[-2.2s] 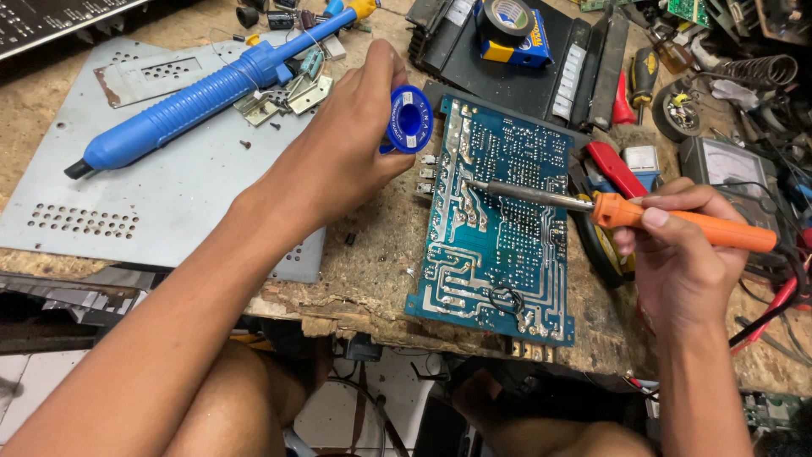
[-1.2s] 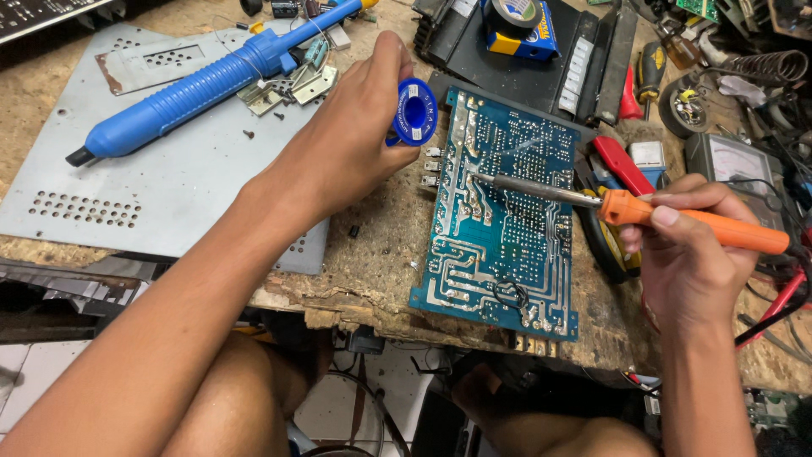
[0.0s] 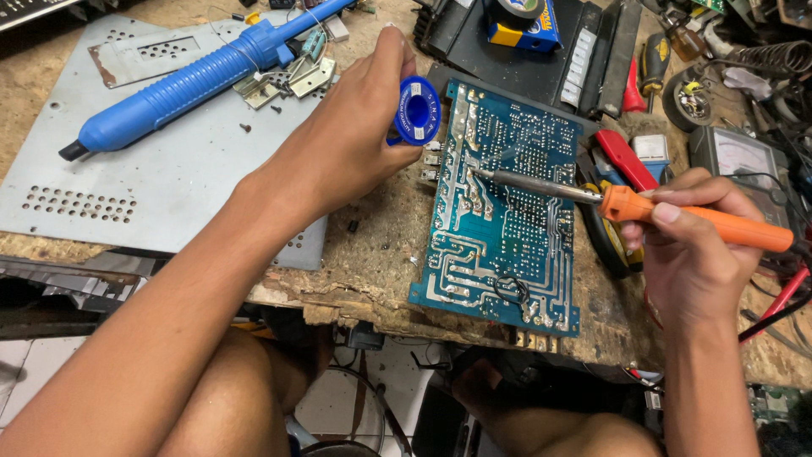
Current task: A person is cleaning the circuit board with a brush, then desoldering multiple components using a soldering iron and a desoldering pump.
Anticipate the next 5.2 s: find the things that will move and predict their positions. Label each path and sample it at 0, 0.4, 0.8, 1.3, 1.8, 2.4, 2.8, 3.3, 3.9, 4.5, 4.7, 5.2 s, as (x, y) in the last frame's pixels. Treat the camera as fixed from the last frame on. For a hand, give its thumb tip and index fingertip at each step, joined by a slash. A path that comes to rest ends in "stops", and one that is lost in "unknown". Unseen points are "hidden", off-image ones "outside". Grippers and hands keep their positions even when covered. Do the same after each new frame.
blue solder wire spool: (416, 112) (416, 112) (415, 113) (416, 116) (417, 117) (417, 117) (418, 115) (417, 115) (418, 118) (416, 114) (418, 117) (434, 105)
left hand: (422, 149)/(408, 90) (422, 155)/(405, 89) (424, 155)/(408, 90) (425, 158)/(409, 94) (422, 158)/(406, 95) (424, 156)/(408, 91) (426, 159)/(413, 87) (426, 160)/(415, 91) (430, 165)/(417, 85) (427, 158)/(414, 89) (430, 163)/(415, 97) (441, 152)/(434, 88)

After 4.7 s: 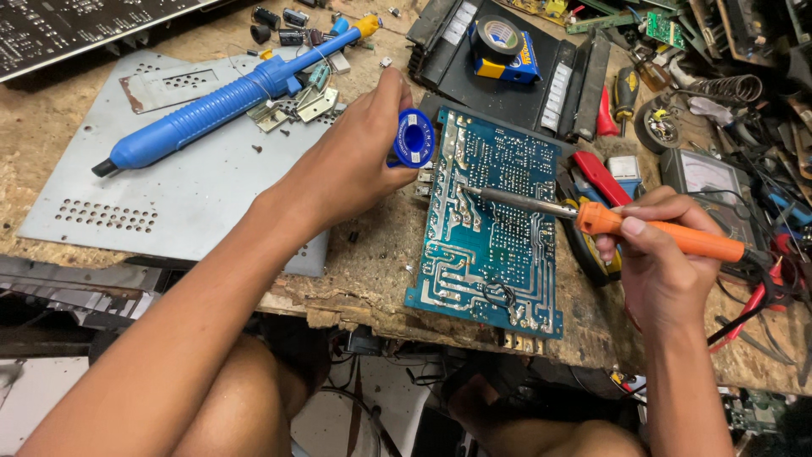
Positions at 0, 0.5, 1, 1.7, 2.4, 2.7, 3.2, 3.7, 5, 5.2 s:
orange-handled soldering iron: (605, 220) (608, 209) (599, 209) stops
blue solder wire spool: (412, 140) (426, 130) (421, 126) (425, 128) (425, 129) (428, 128) stops
left hand: (424, 179)/(410, 122) (434, 170)/(426, 115) (426, 159)/(416, 103) (431, 163)/(419, 106) (429, 164)/(419, 111) (433, 167)/(422, 112) stops

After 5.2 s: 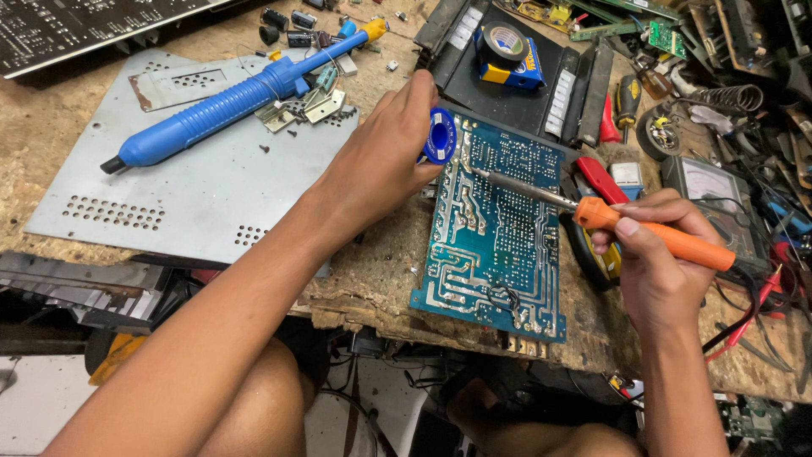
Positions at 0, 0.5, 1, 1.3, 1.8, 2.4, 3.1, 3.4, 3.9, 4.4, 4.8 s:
orange-handled soldering iron: (601, 215) (600, 216) (602, 217) (601, 216) (596, 215) (597, 216) (618, 208) (643, 204) outside outside outside
blue solder wire spool: (439, 136) (439, 136) (440, 137) (439, 135) (438, 135) (434, 131) (399, 168) (392, 179) stops
blue desoldering pump: (249, 94) (249, 94) (249, 94) (249, 94) (249, 94) (249, 94) (249, 94) (249, 94) (274, 83) (270, 81) (265, 86)
left hand: (442, 171)/(434, 122) (441, 174)/(435, 118) (441, 172)/(435, 118) (442, 173)/(434, 117) (439, 170)/(432, 121) (438, 166)/(429, 110) (404, 194)/(386, 140) (389, 222)/(390, 145) (314, 110)/(267, 82) (296, 97)/(253, 80) (278, 94)/(249, 61)
right hand: (623, 224)/(631, 226) (625, 225)/(632, 228) (624, 224)/(632, 226) (624, 220)/(631, 225) (619, 223)/(626, 225) (623, 222)/(632, 225) (648, 217)/(654, 219) (663, 215)/(681, 218) outside outside outside

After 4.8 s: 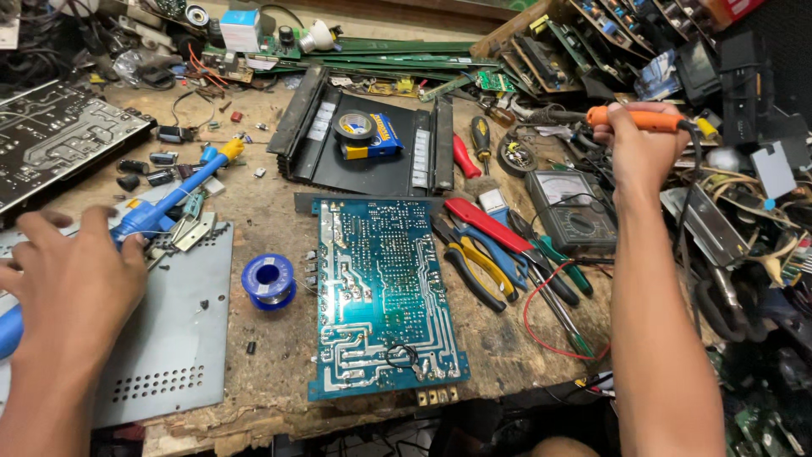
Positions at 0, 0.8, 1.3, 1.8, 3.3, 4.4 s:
orange-handled soldering iron: (604, 116) (559, 124) stops
blue desoldering pump: (121, 235) (95, 254) (142, 200) (318, 236) (381, 138) (365, 237)
left hand: (136, 239)/(100, 218) (118, 253)/(67, 236) (148, 223)/(126, 196) (297, 262)/(321, 210) (462, 294)/(454, 299) (334, 284)/(316, 202)
right hand: (615, 106)/(639, 110) (575, 144)/(585, 149) (471, 220)/(464, 188) (453, 254)/(451, 227) (470, 237)/(479, 224) (493, 293)/(502, 271)

